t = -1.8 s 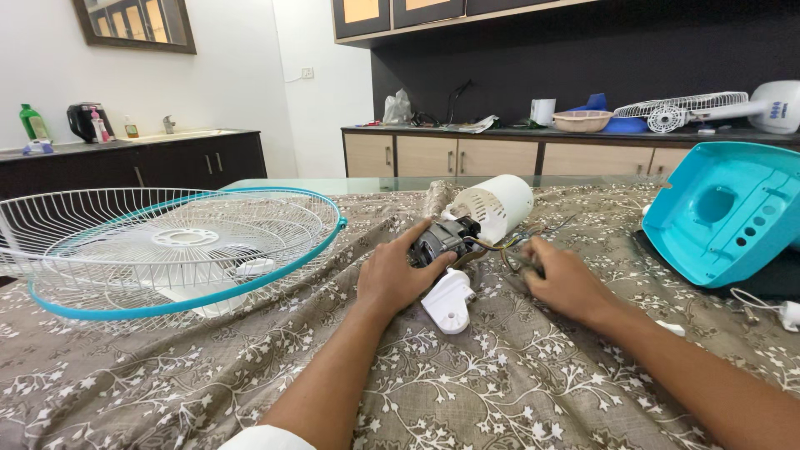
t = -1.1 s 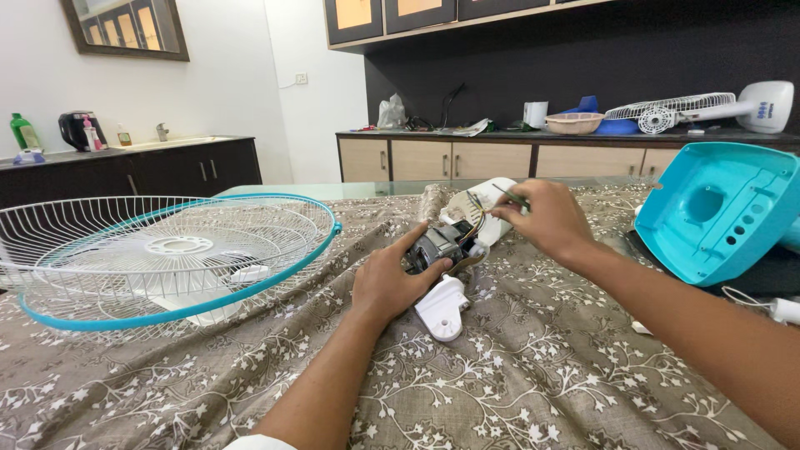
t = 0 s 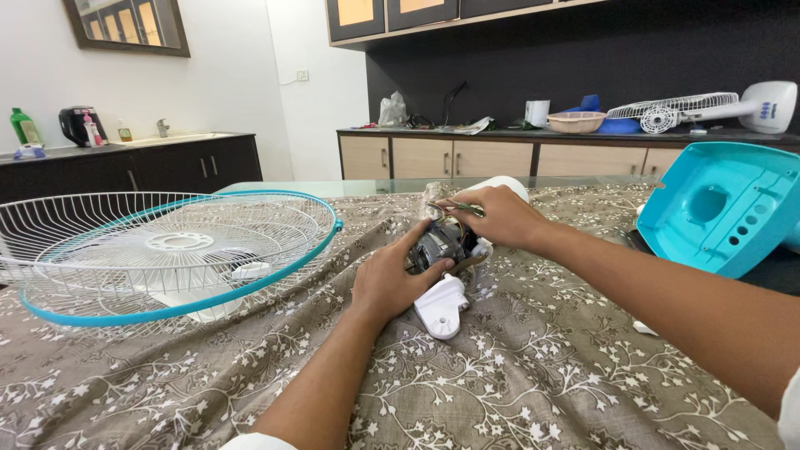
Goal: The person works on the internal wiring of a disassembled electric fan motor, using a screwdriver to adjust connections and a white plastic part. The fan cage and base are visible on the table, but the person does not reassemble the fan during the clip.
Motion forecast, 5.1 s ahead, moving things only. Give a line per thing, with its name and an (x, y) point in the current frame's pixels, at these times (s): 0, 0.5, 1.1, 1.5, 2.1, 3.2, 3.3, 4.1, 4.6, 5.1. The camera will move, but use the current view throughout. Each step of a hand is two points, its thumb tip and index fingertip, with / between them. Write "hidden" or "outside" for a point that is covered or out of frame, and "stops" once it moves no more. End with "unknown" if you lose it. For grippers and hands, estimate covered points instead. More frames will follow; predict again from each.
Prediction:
white plastic neck bracket: (440, 306) (440, 306) (440, 306) (440, 306) (440, 306) (440, 306) (440, 306) (440, 306) (453, 298) (447, 287)
green-handled screwdriver: (466, 207) (516, 235) (523, 270) (525, 268) (502, 251) (547, 277) (554, 282) (531, 254) (561, 272) (607, 300)
left hand: (451, 268)/(430, 214) (455, 268)/(427, 216) (454, 261)/(422, 219) (453, 262)/(424, 219) (452, 262)/(423, 223) (451, 267)/(406, 217) (450, 251)/(408, 220) (450, 251)/(425, 230) (451, 253)/(418, 226) (441, 247)/(409, 231)
right hand: (451, 216)/(448, 207) (506, 237)/(518, 229) (513, 270)/(513, 259) (515, 268)/(514, 254) (512, 261)/(514, 259) (557, 285)/(560, 277) (567, 290)/(571, 280) (540, 271)/(540, 255) (545, 274)/(542, 262) (462, 295)/(461, 269)

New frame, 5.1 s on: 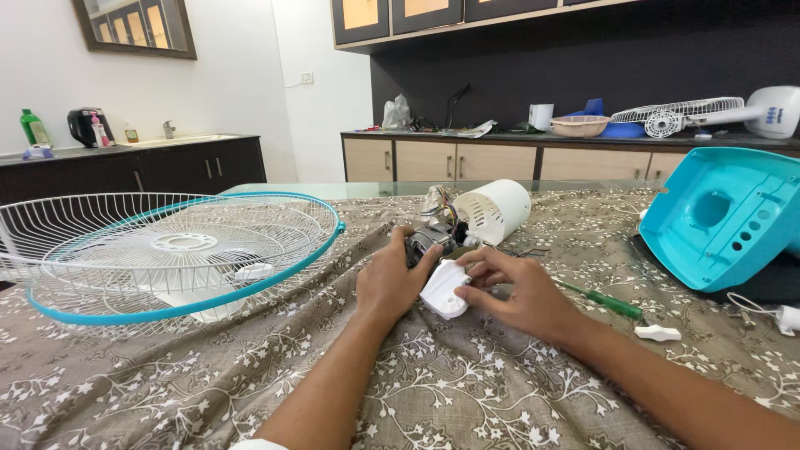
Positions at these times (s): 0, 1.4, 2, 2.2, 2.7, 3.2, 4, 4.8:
white plastic neck bracket: (445, 289) (442, 282) (443, 278) (448, 272) (474, 265) (476, 269) (474, 268) (443, 279)
right hand: (462, 296)/(461, 270) (433, 315)/(453, 279) (436, 301)/(459, 279) (439, 288)/(462, 273) (490, 244)/(480, 274) (499, 252)/(487, 286) (471, 268)/(473, 278) (448, 295)/(459, 278)

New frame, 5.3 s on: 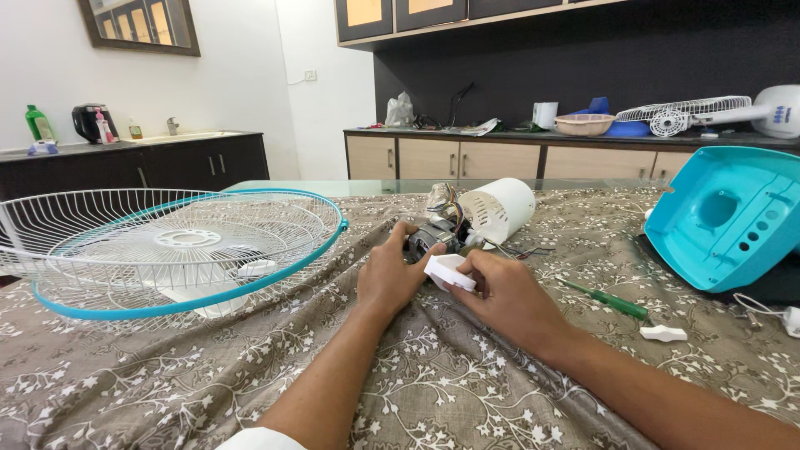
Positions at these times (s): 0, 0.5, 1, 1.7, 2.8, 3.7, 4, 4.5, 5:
white plastic neck bracket: (449, 273) (442, 273) (445, 275) (448, 276) (452, 288) (457, 300) (456, 290) (450, 278) (449, 284)
green-handled screwdriver: (610, 301) (610, 301) (610, 301) (599, 302) (527, 262) (520, 253) (508, 253) (551, 280) (597, 308)
left hand: (445, 249)/(414, 234) (445, 248)/(412, 233) (445, 249)/(411, 234) (447, 249)/(413, 234) (459, 268)/(410, 230) (465, 295)/(418, 225) (459, 283)/(414, 225) (449, 270)/(405, 231) (451, 275)/(406, 229)
right hand: (451, 292)/(463, 278) (470, 295)/(455, 270) (625, 255)/(616, 246) (610, 299)/(597, 290) (548, 284)/(534, 280) (531, 276)/(532, 268) (524, 273)/(517, 263) (492, 273)/(483, 264) (486, 277)/(476, 276)

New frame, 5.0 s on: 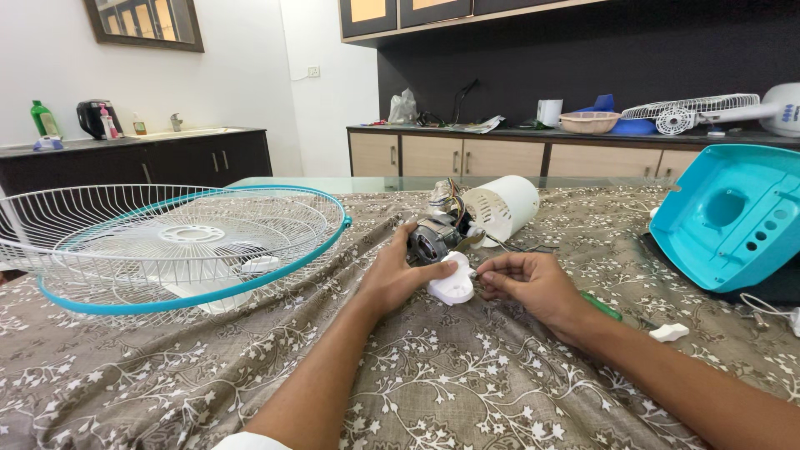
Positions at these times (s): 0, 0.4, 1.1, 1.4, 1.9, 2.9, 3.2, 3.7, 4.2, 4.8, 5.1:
right hand: (489, 275)/(480, 274) (490, 277)/(481, 269) (492, 276)/(483, 269) (490, 276)/(480, 258) (491, 277)/(481, 256) (490, 282)/(486, 286) (488, 293)/(481, 292) (485, 294)/(483, 293) (482, 296)/(484, 286) (484, 299)/(484, 293) (475, 308)/(482, 281)

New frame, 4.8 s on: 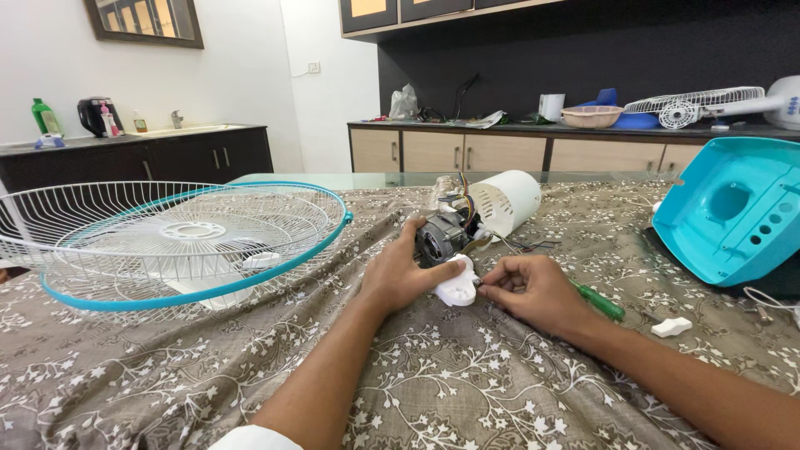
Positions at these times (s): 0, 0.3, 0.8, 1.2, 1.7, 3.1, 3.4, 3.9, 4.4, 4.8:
white plastic neck bracket: (456, 284) (456, 285) (456, 285) (456, 283) (454, 283) (447, 259) (458, 276) (458, 267) (468, 261) (469, 259)
green-handled screwdriver: (598, 301) (598, 301) (598, 301) (598, 301) (598, 301) (534, 250) (488, 288) (476, 296) (497, 280) (491, 288)
left hand: (460, 271)/(417, 220) (459, 273)/(414, 222) (460, 273)/(414, 222) (461, 272)/(415, 221) (458, 271)/(414, 223) (446, 246)/(398, 217) (442, 239)/(408, 213) (438, 240)/(416, 221) stops
right hand: (484, 295)/(484, 290) (475, 305)/(483, 278) (482, 297)/(488, 288) (480, 296)/(489, 286) (479, 296)/(483, 288) (535, 258)/(531, 247) (454, 303)/(461, 254) (477, 298)/(470, 265) (468, 276)/(473, 257) (467, 270)/(473, 255)

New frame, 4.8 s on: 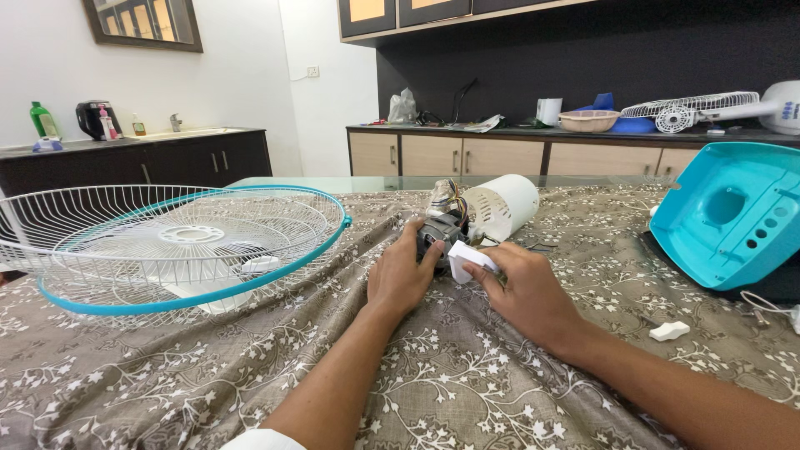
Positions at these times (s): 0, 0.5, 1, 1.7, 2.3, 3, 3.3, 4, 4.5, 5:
white plastic neck bracket: (469, 261) (459, 277) (454, 289) (454, 289) (454, 289) (454, 289) (451, 286) (447, 273) (448, 275) (447, 283)
green-handled screwdriver: (491, 290) (484, 300) (527, 243) (517, 255) (530, 265) (531, 251) (474, 314) (458, 310) (452, 314) (454, 323)
left hand: (440, 244)/(419, 223) (444, 247)/(421, 223) (442, 249)/(422, 219) (453, 260)/(427, 214) (456, 265)/(424, 215) (454, 262)/(420, 215) (455, 259)/(415, 214) (450, 250)/(408, 214) stops
right hand: (467, 272)/(473, 257) (456, 305)/(460, 277) (524, 249)/(519, 241) (518, 269)/(523, 263) (518, 270)/(522, 256) (502, 268)/(511, 251) (450, 333)/(452, 285) (467, 309)/(443, 271) (466, 306)/(436, 287) (468, 311)/(436, 290)

